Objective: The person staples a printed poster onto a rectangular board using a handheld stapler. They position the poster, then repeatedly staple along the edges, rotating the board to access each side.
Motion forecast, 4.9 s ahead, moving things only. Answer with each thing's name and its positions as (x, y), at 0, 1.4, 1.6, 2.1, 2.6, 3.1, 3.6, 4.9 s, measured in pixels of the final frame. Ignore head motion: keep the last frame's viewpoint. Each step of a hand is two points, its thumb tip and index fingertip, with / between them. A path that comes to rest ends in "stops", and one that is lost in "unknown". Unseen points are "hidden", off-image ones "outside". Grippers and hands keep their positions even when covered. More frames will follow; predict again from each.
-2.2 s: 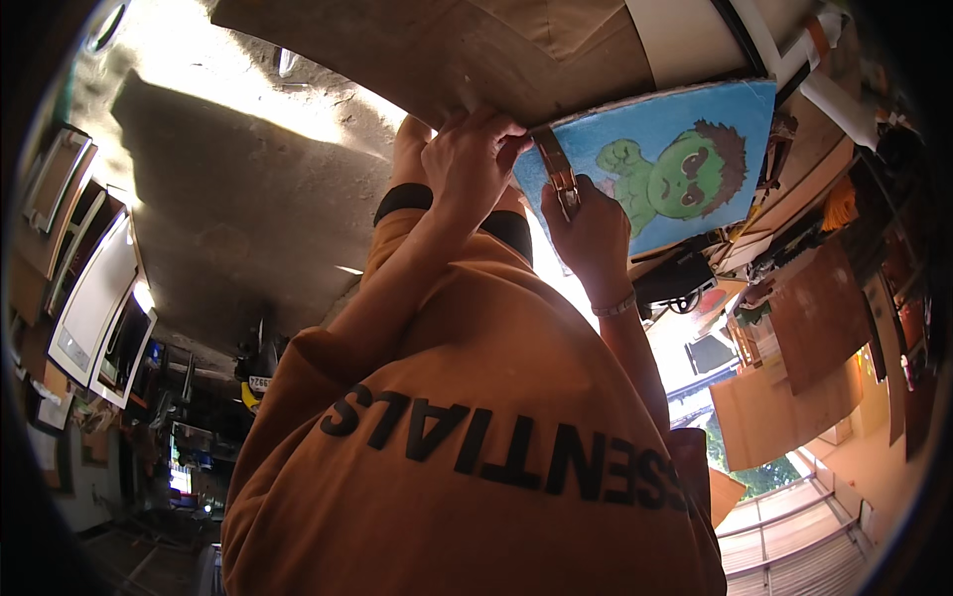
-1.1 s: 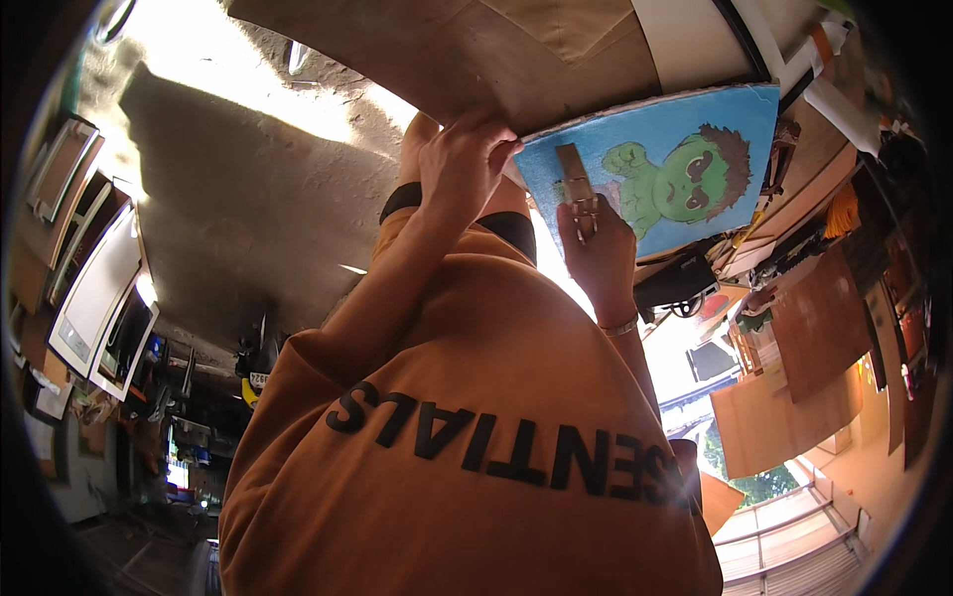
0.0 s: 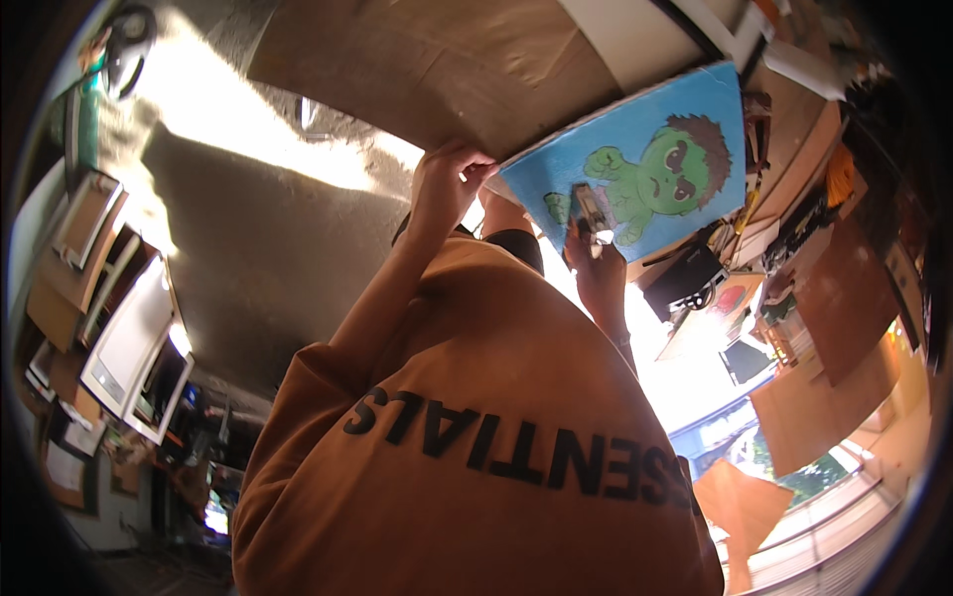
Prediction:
blue Hulk poster mounted on board: (633, 176) (709, 195) (720, 200) (736, 350) (755, 293) (715, 375) (703, 314) (709, 324)
metal staple gun: (591, 218) (654, 266) (654, 266) (654, 266) (654, 266) (654, 266) (654, 266) (659, 234)
light rectangular plywood board: hidden (706, 267) (706, 267) (706, 267) (706, 267) (706, 267) (697, 252) (698, 240)
left hand: (491, 167)/(487, 161) (523, 127)/(511, 124) (534, 117)/(522, 111) (712, 296)/(742, 222) (659, 269)/(670, 240) (621, 112)/(607, 109) (564, 179)/(553, 171) (672, 204)/(647, 201)
right hand: (572, 239)/(578, 235) (693, 257)/(682, 228) (705, 271)/(698, 242) (609, 381)/(684, 388) (619, 385)/(669, 382) (670, 379)/(675, 368) (672, 314)/(670, 299) (638, 243)/(668, 241)

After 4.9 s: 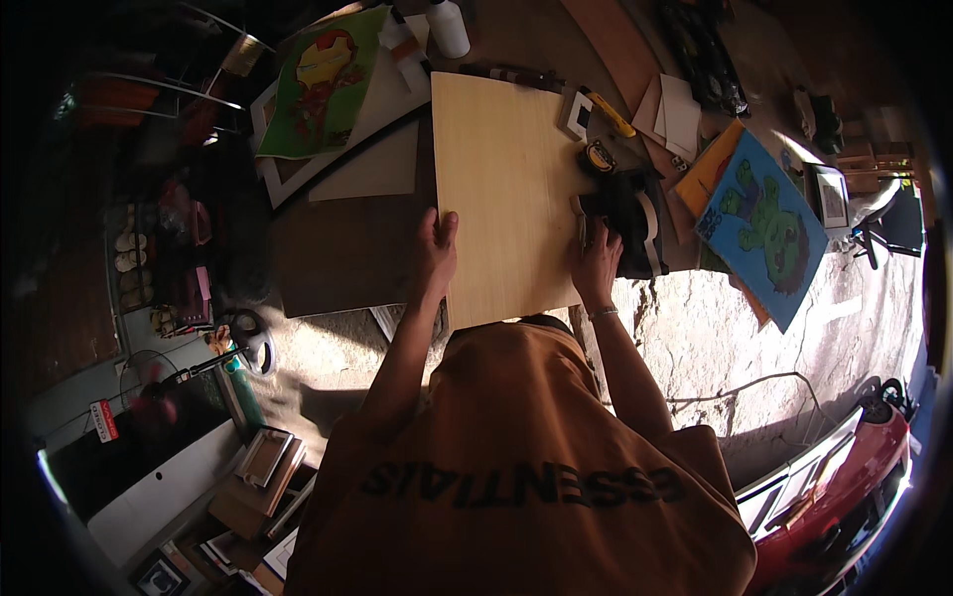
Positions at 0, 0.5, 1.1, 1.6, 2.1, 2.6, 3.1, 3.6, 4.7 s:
metal staple gun: (587, 221) (599, 206) hidden hidden (582, 189) stops
light rectangular plywood board: (509, 197) (327, 239) (484, 151) (495, 227) (454, 241) (454, 241) (446, 166) (447, 165) (413, 155)
green Iron Man poster: (319, 86) (319, 86) (319, 86) (322, 96) (265, 103) (425, 259) (432, 246) (436, 246) (395, 246)
left hand: (454, 209)/(453, 225) (222, 333)/(231, 334) (336, 224)/(345, 223) (317, 131)/(320, 138) (228, 122)/(239, 102) (352, 278)/(359, 274) (367, 273)/(363, 278) (367, 274)/(367, 276) (306, 276)/(318, 271)
right hand: (577, 246)/(598, 216) (560, 164)/(570, 160) (582, 186)/(569, 172) (537, 292)/(543, 280) (491, 319)/(491, 333) (549, 238)/(562, 224) (559, 220)/(564, 217) (559, 210)/(567, 208) (545, 239)/(533, 236)

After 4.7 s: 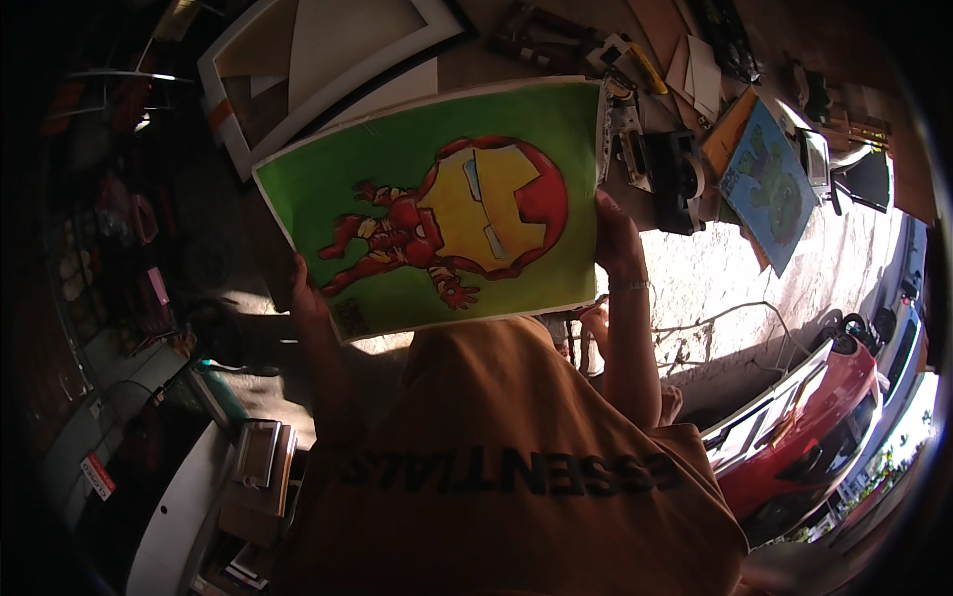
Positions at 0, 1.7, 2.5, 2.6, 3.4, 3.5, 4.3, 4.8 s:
light rectangular plywood board: (439, 98) (485, 114) (485, 114) (485, 114) (485, 114) (485, 114) (465, 117) (455, 119)
green Iron Man poster: (444, 212) (472, 202) (471, 200) (471, 201) (483, 190) (482, 190) (454, 207) (450, 211)
left hand: (295, 258)/(306, 248) (481, 218)/(476, 199) (479, 222)/(475, 202) (479, 222)/(475, 202) (431, 230)/(401, 202) (395, 233)/(356, 221) (350, 245)/(343, 248) (356, 245)/(350, 250)
right hand: (597, 195)/(585, 192) (566, 195)/(574, 192) (562, 212)/(574, 195) (561, 213)/(570, 197) (564, 217)/(572, 199) (565, 217)/(572, 201) (576, 203)/(582, 200) (583, 199)/(586, 195)

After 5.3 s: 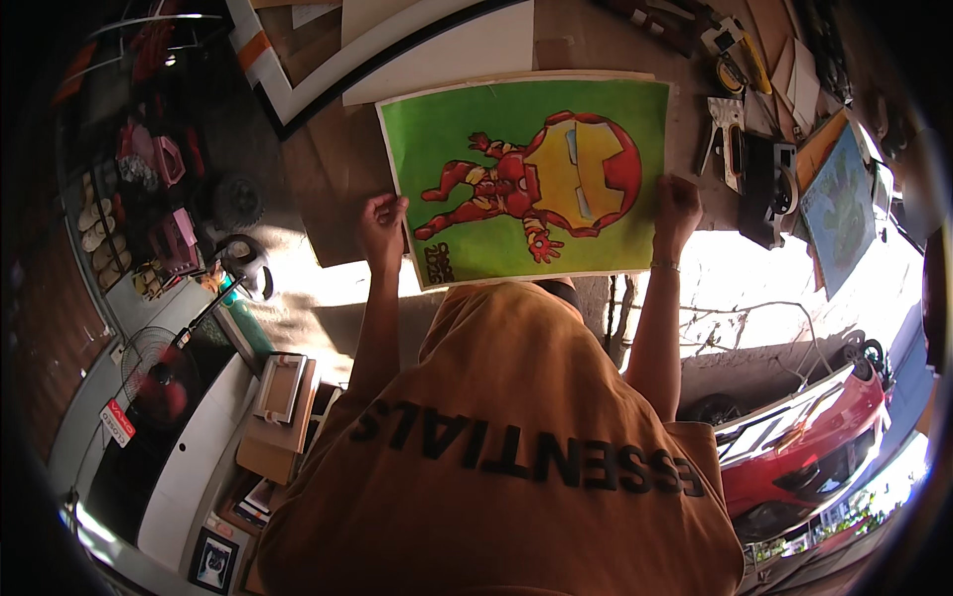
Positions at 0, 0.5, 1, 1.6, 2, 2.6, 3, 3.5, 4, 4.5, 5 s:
light rectangular plywood board: (536, 74) (558, 69) (557, 69) (555, 70) (541, 72) (533, 71) (537, 72) hidden hidden hidden hidden
left hand: (402, 198)/(396, 201) (397, 203)/(396, 205) (396, 202)/(394, 206) (398, 201)/(395, 205) (404, 199)/(404, 202) (396, 133)/(389, 135) (387, 106)/(382, 112) (380, 111)/(374, 113) (401, 176)/(386, 174) (411, 202)/(408, 203) (408, 201)/(407, 202)
right hand: (665, 181)/(671, 177) (660, 180)/(663, 177) (658, 174)/(661, 172) (661, 169)/(661, 168) (667, 168)/(667, 166) (670, 168)/(670, 168) (669, 169)/(669, 169) (665, 163)/(668, 164) stops

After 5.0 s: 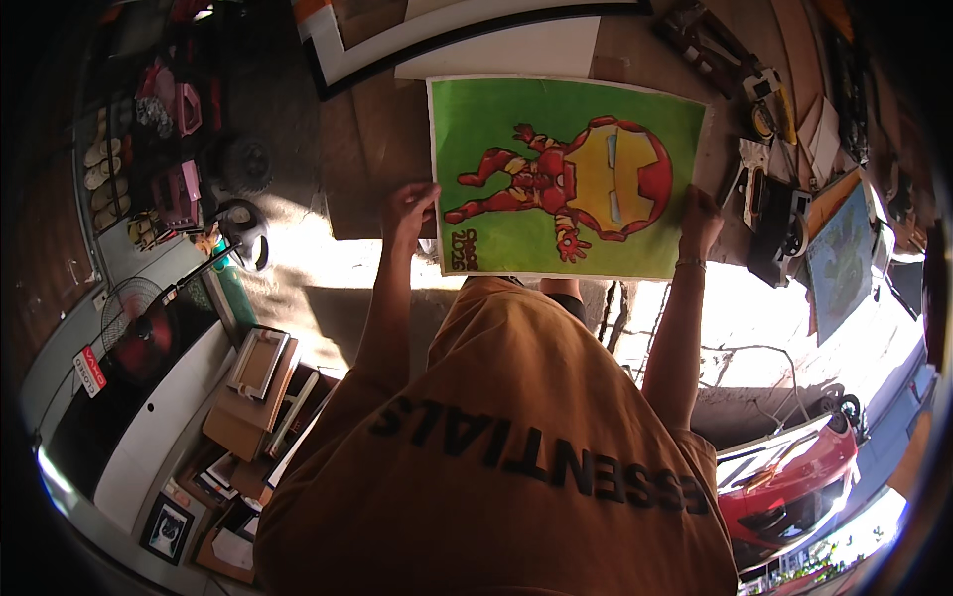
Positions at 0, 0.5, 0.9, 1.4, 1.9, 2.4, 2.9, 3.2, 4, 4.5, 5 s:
green Iron Man poster: (564, 177) (564, 177) (564, 178) (547, 140) (645, 303) (629, 355) (624, 343) (623, 336) (677, 361) (670, 317) (673, 321)
left hand: (437, 185)/(434, 187) (435, 185)/(434, 188) (435, 184)/(434, 187) (382, 114)/(378, 118) (653, 150)/(617, 131) (541, 267)/(508, 243) (336, 269)/(318, 255) (341, 267)/(326, 252) (667, 208)/(658, 184) (644, 215)/(631, 188) (646, 231)/(629, 201)
right hand: (692, 187)/(694, 188) (693, 187)/(696, 187) (694, 186)/(693, 186) (680, 202)/(669, 191) (786, 238)/(827, 226) (745, 212)/(754, 194) (761, 214)/(767, 210) (762, 197)/(765, 193) (851, 220)/(887, 229) (845, 181)/(853, 170) (852, 184)/(851, 169)

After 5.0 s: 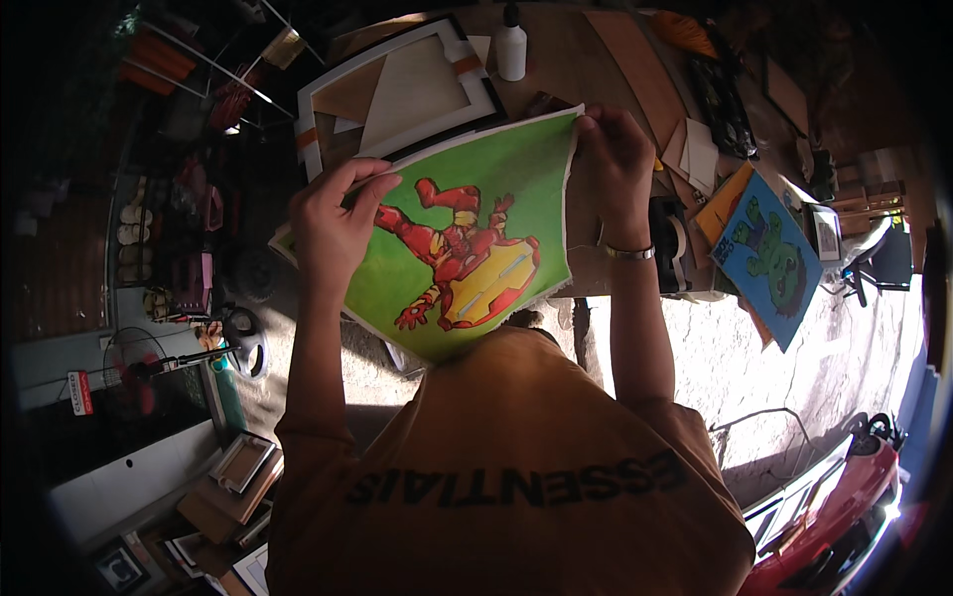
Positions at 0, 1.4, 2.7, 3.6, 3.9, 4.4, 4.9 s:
green Iron Man poster: (457, 246) (459, 254) (435, 254) (436, 253) (440, 256) (448, 257) (461, 250)
left hand: (393, 178)/(381, 168) (403, 176)/(392, 167) (409, 172)/(402, 166) (413, 177)/(403, 162) (415, 177)/(406, 167) (417, 179)/(407, 171) (410, 185)/(400, 174)
right hand: (580, 121)/(580, 115) (595, 124)/(590, 118) (451, 158)/(434, 154) (446, 170)/(431, 156) (439, 168)/(432, 159) (473, 169)/(476, 149) (604, 138)/(591, 136)

